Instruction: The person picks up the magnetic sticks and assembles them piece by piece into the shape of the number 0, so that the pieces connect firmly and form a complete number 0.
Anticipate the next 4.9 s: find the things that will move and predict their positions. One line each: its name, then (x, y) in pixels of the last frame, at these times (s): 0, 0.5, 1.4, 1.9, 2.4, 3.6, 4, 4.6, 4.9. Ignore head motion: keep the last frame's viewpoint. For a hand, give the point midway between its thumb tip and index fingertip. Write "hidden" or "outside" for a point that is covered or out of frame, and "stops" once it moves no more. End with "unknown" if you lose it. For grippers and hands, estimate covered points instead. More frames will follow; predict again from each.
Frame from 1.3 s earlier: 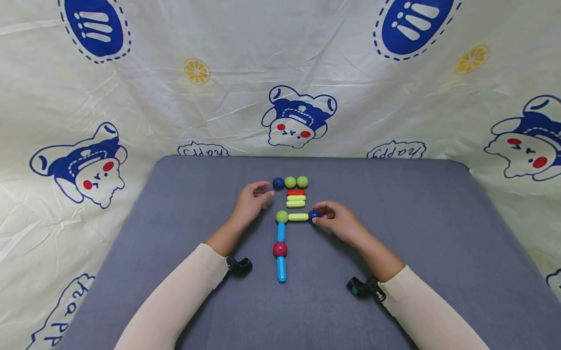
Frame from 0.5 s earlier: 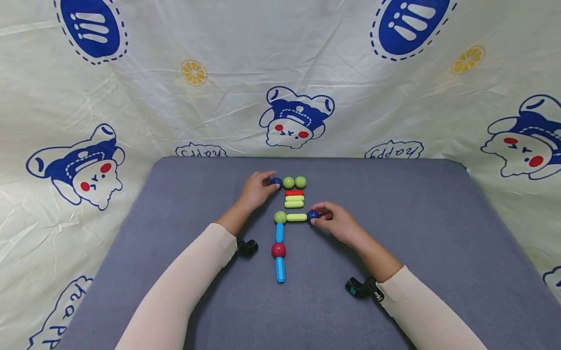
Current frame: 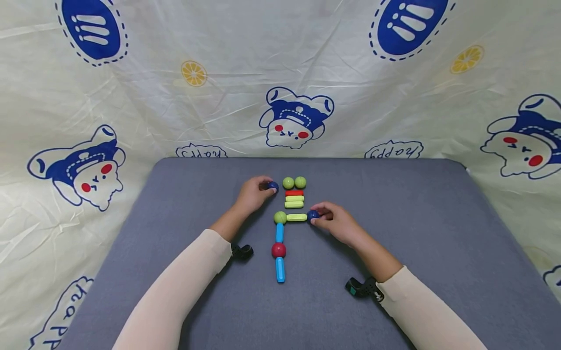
dark blue magnetic ball: (273, 188) (266, 201) (261, 241) (262, 267) (274, 284) stops
left hand: (284, 185) (279, 200) (274, 239) (275, 266) (287, 284) (296, 277) stops

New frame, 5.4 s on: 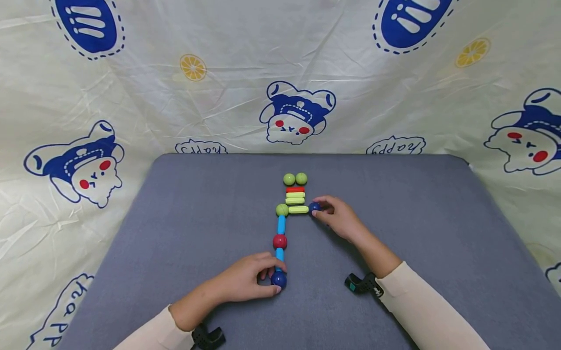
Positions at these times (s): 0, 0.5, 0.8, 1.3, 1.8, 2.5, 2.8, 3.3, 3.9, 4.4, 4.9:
yellow-green magnetic stick: (295, 200) (295, 200) (295, 200) (295, 202) (295, 202) (300, 203) (303, 222) (303, 253) (299, 270) stops
right hand: (322, 206) (314, 201) (311, 198) (309, 199) (308, 202) (314, 203) (318, 222) (318, 252) (314, 268) stops

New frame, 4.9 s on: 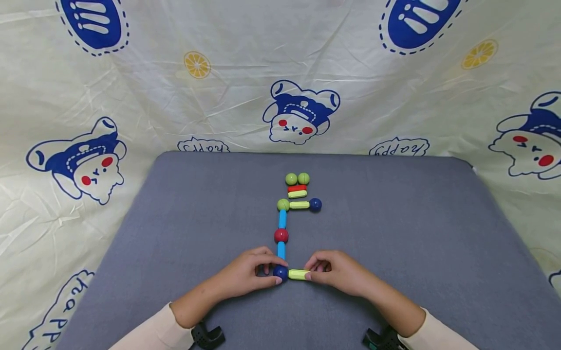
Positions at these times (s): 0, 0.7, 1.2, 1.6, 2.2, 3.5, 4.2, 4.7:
right hand: (314, 272) (314, 267) (317, 252) (320, 222) (320, 191) (313, 177) (320, 171) (323, 179)

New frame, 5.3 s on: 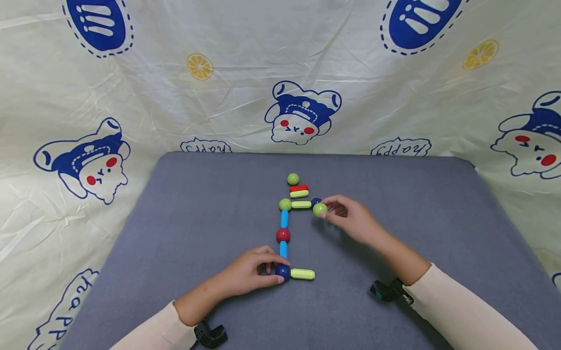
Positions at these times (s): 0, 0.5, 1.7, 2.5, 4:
green magnetic ball: (320, 210) (322, 245) (323, 277) stops
right hand: (329, 209) (331, 243) (332, 273) (332, 271) (319, 202)

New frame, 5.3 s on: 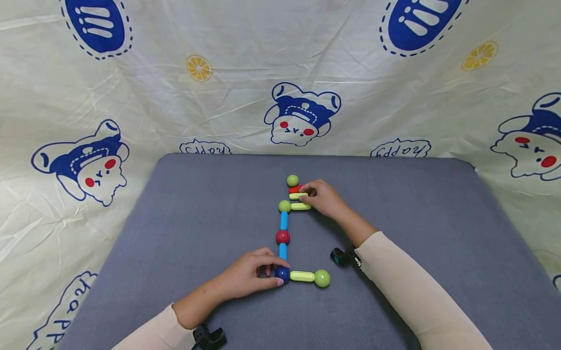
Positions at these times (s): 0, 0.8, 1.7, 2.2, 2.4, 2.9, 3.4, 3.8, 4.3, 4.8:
yellow-green magnetic stick: (299, 196) (301, 191) (320, 210) (324, 230) (325, 241) (322, 255) stops
left hand: (297, 273) (297, 273) (297, 273) (297, 273) (297, 273) (297, 272) (296, 273) (297, 273) (297, 272) (289, 242)
right hand: (310, 195) (313, 192) (328, 209) (331, 225) (330, 236) (326, 250) stops

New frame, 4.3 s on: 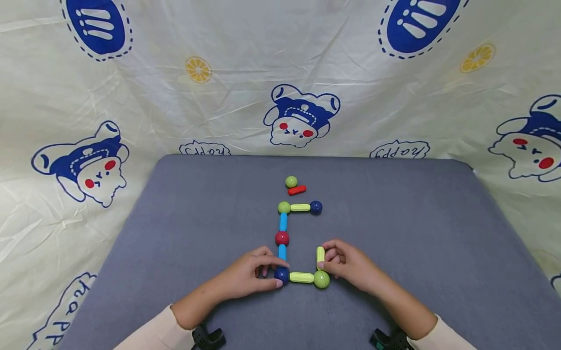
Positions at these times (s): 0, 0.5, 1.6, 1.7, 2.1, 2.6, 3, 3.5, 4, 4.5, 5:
green magnetic ball: (291, 182) (291, 182) (291, 182) (291, 182) (291, 182) (292, 182) (291, 179) (300, 185) (310, 208) (317, 229) (319, 241)
left hand: (296, 273) (288, 243) (295, 180) (297, 179) (300, 179) (301, 181) (301, 177) (309, 184) (319, 206) (328, 226) (330, 237)

